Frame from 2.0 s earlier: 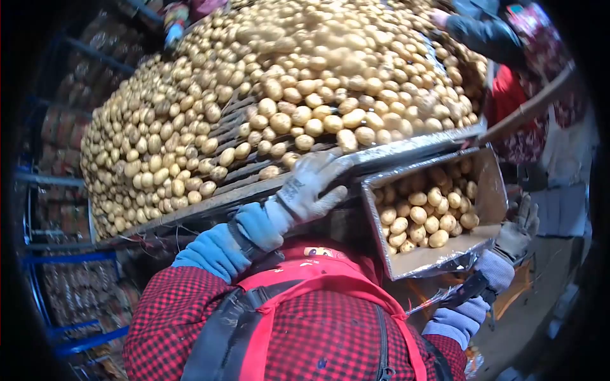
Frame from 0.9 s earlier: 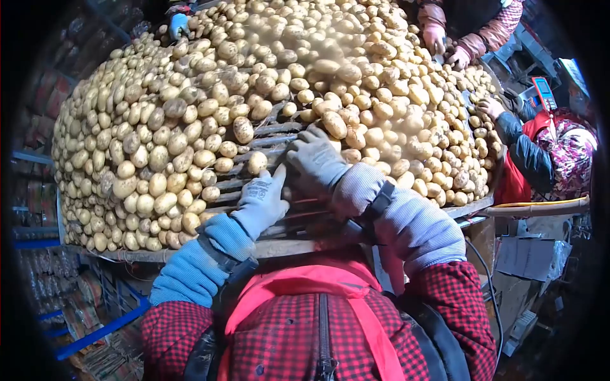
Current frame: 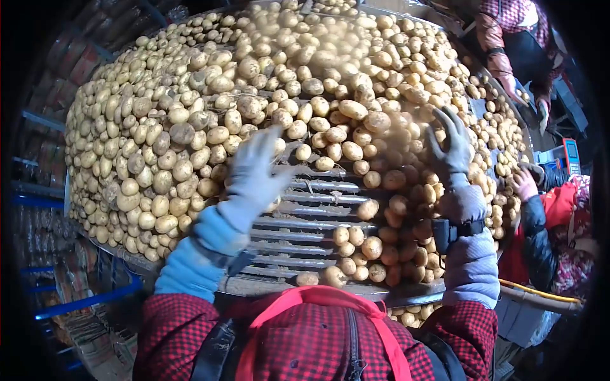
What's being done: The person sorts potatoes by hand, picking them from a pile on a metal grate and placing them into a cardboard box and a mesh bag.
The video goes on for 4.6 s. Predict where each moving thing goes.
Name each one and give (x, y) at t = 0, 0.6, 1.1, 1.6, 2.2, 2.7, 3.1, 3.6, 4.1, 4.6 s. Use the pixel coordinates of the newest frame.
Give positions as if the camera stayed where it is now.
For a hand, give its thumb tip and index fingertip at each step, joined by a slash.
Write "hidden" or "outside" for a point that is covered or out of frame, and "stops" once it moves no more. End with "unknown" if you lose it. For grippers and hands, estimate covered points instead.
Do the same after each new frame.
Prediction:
handful of small potatoes: hidden hidden hidden hidden hidden hidden (321, 182) (334, 210) (332, 212) (336, 206)
left hand: (293, 174)/(282, 129) (261, 171)/(252, 130) (307, 180)/(302, 154) (397, 217)/(416, 179) (307, 129)/(314, 123) (316, 133)/(312, 123) (329, 194)/(328, 170) (279, 135)/(280, 124) (285, 137)/(286, 128) (251, 116)/(239, 86)
right hand: (425, 129)/(433, 111) (265, 104)/(274, 96) (296, 128)/(304, 121) (418, 141)/(423, 133) (345, 230)/(334, 219) (328, 234)/(308, 227) (356, 197)/(338, 186) (362, 204)/(346, 178) (363, 201)/(340, 179) (345, 199)/(351, 173)

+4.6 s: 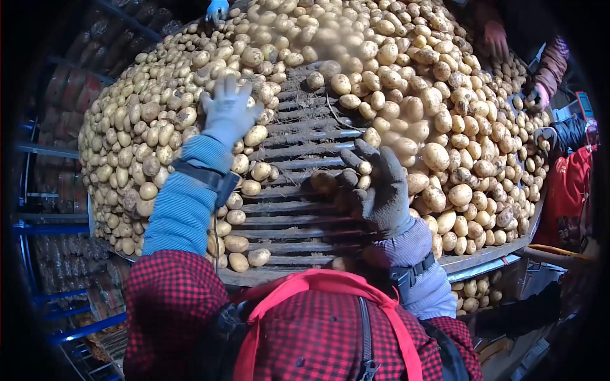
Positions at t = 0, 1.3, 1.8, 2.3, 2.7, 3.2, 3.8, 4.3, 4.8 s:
handful of small potatoes: (364, 175) (413, 158) (411, 166) (405, 160) (408, 158) (403, 162) (403, 158) (394, 160) (400, 160)
left hand: (262, 99)/(244, 73) (364, 155)/(361, 133) (353, 207)/(355, 177) (286, 126)/(265, 103) (194, 175)/(166, 157) (341, 191)/(330, 154) (207, 148)/(186, 131) (302, 163)/(280, 128) (298, 245)/(304, 216)
right hand: (372, 165)/(375, 138) (397, 169)/(431, 134) (402, 168)/(415, 136) (396, 166)/(414, 135) (430, 154)/(411, 131) (398, 165)/(415, 137) (400, 161)/(409, 135) (384, 168)/(405, 136) (386, 168)/(410, 139)

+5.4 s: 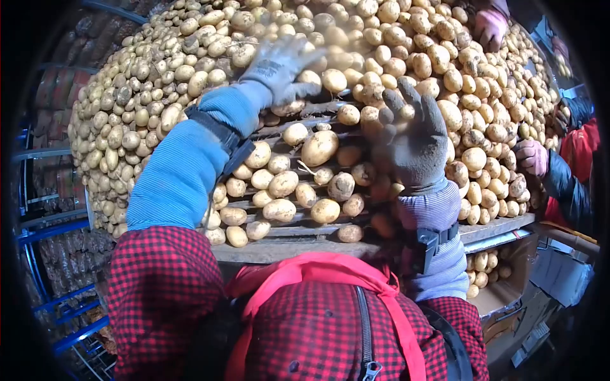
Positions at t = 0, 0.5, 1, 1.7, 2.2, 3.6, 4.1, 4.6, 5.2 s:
handful of small potatoes: (406, 113) (406, 114) (403, 114) (400, 117) (383, 114) (401, 114) (409, 119) (402, 117) (395, 114)
left hand: (319, 86)/(320, 48) (270, 130)/(266, 106) (278, 128)/(285, 91) (282, 130)/(284, 109) (363, 123)/(367, 79) (288, 79)/(275, 40) (298, 83)/(285, 63) (297, 82)/(287, 64) (298, 76)/(289, 61)
right hand: (437, 108)/(413, 83) (392, 126)/(424, 87) (388, 128)/(422, 90) (413, 127)/(410, 82) (417, 131)/(399, 86) (382, 129)/(420, 87) (401, 128)/(410, 86) (384, 128)/(403, 81) (374, 138)/(420, 88)

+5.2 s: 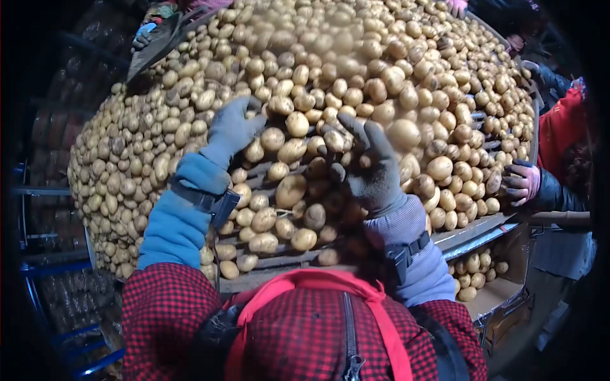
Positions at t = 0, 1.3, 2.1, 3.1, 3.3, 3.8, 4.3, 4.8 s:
handful of small potatoes: (343, 146) (352, 135) (354, 137) (367, 142) (369, 147) (368, 147) (362, 147) (350, 155)
large oval potato: (291, 191) (291, 191) (291, 191) (291, 194) (291, 194) (287, 130) (283, 138) (283, 138)
left hand: (265, 122)/(257, 109) (290, 170)/(302, 161) (320, 130)/(320, 118) (327, 172)/(327, 131) (297, 214)/(297, 172) (268, 164)/(268, 140) (302, 187)/(304, 164) (314, 142)/(307, 124)
right hand: (329, 170)/(362, 118) (345, 156)/(381, 109) (341, 157)/(367, 115) (349, 152)/(374, 115) (356, 154)/(388, 111) (354, 152)/(370, 118) (349, 153)/(370, 114) (332, 165)/(343, 128)

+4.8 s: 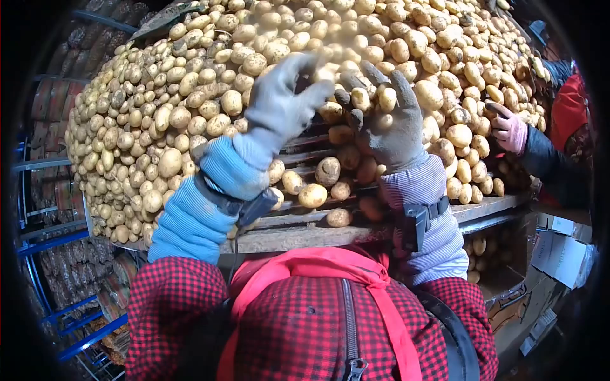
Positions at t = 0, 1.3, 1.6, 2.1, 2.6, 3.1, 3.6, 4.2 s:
handful of small potatoes: (374, 101) (381, 92) (382, 92) (380, 92) (381, 88) (380, 87) (376, 88) (383, 94)
left hand: (336, 82)/(329, 66) (264, 130)/(260, 102) (271, 131)/(267, 119) (266, 115)/(269, 104) (264, 116)/(264, 107) (270, 116)/(269, 118) (339, 76)/(343, 59) (256, 84)/(249, 54)
right hand: (353, 110)/(368, 73) (365, 101)/(401, 63) (365, 104)/(403, 66) (362, 105)/(398, 65) (386, 98)/(394, 65) (421, 85)/(390, 57) (386, 104)/(393, 63) (380, 91)/(381, 66)

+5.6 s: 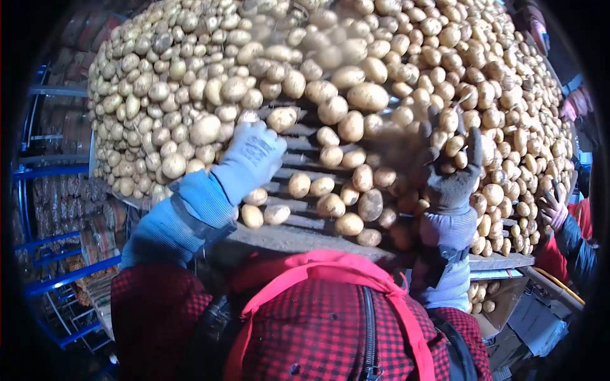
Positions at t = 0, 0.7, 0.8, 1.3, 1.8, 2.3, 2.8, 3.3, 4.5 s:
handful of small potatoes: (448, 138) (431, 142) (440, 150) (439, 141) (440, 141) (441, 138) (455, 141) (451, 137) (447, 138)
dirt-speckled oblong potato: hidden hidden hidden (331, 114) (340, 142) (364, 136) stops
left hand: (276, 158)/(275, 149) (408, 135)/(402, 112) (436, 140)/(435, 110) (319, 63)/(302, 45) (325, 150)/(324, 116) (355, 73)/(338, 42) (359, 68)/(354, 36) (317, 15)/(318, 9) (307, 103)/(308, 70)
right hand: (433, 147)/(471, 122) (450, 134)/(442, 111) (459, 128)/(446, 109) (456, 142)/(445, 115) (429, 148)/(456, 121) (422, 147)/(456, 118) (431, 149)/(475, 126) (429, 148)/(473, 123) (425, 149)/(465, 121)

